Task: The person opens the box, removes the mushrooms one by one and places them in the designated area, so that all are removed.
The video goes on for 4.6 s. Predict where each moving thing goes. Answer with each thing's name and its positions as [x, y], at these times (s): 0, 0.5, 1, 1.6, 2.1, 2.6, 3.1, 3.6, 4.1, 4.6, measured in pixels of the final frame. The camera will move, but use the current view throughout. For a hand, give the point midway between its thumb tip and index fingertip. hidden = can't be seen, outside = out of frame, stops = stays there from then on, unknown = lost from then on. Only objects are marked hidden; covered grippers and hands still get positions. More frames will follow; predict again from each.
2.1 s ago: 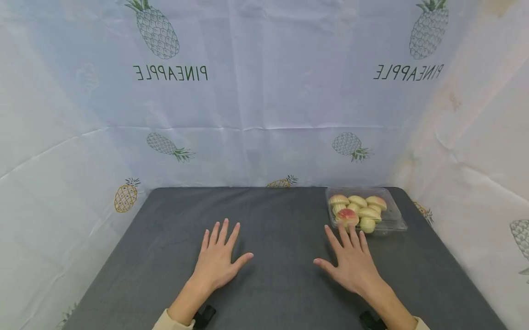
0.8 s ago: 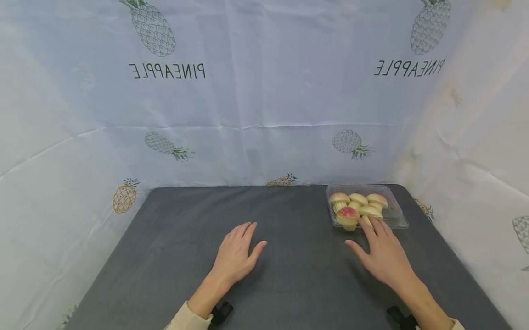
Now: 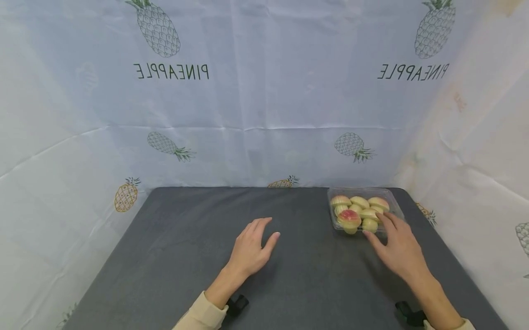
left hand: [276, 229] [282, 224] [288, 224] [296, 221] [304, 219] [313, 216] [323, 215] [332, 214] [337, 214] [337, 216]
right hand: [375, 225] [384, 219] [394, 217] [401, 215] [399, 217] [398, 218] [398, 220] [396, 221] [395, 222] [392, 224]

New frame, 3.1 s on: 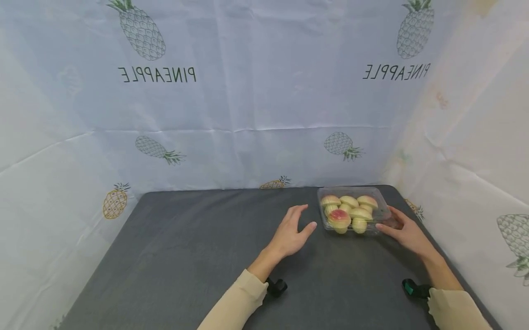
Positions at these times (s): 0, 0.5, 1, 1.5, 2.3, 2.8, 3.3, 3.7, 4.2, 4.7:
clear plastic clamshell box: [355, 211] [354, 212] [351, 213] [348, 215] [339, 216] [332, 216] [322, 217] [313, 217] [304, 217] [294, 217]
pale yellow toy mushroom: [360, 219] [360, 220] [358, 221] [355, 223] [346, 225] [338, 226] [328, 226] [319, 227] [309, 227] [300, 227]
left hand: [313, 215] [323, 213] [327, 213] [328, 215] [319, 217] [310, 218] [301, 219] [292, 220] [281, 221] [270, 222]
right hand: [387, 216] [386, 218] [384, 219] [382, 221] [372, 223] [363, 222] [352, 223] [343, 223] [333, 223] [323, 223]

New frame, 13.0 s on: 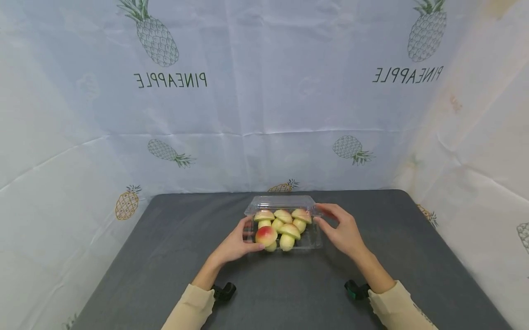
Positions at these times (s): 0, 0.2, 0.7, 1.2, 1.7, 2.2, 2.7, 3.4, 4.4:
right hand: [317, 215] [318, 212] [319, 205] [320, 197] [319, 190] [317, 190] [315, 194] [314, 203] [314, 209]

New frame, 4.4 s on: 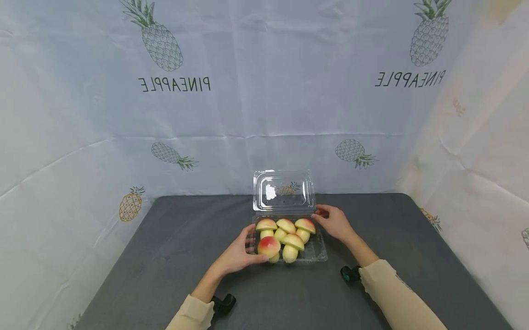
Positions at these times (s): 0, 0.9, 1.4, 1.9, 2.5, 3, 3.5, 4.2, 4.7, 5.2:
pale yellow toy mushroom: [292, 247] [292, 247] [292, 247] [292, 247] [291, 246] [291, 246] [291, 243] [298, 240] [306, 239] [322, 228]
right hand: [316, 212] [317, 216] [309, 224] [299, 231] [290, 242] [288, 241] [289, 239] [296, 235] [306, 233] [324, 223]

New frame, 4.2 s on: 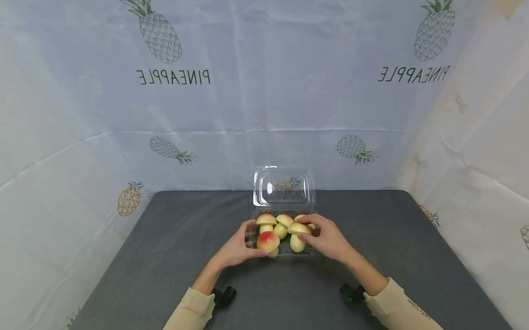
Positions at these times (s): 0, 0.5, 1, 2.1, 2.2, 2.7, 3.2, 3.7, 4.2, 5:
pale yellow toy mushroom: [298, 237] [307, 236] [323, 225] [339, 217] stops
right hand: [296, 231] [307, 230] [325, 220] [342, 211] [342, 212] [340, 214] [344, 210] [339, 207] [331, 212] [309, 227]

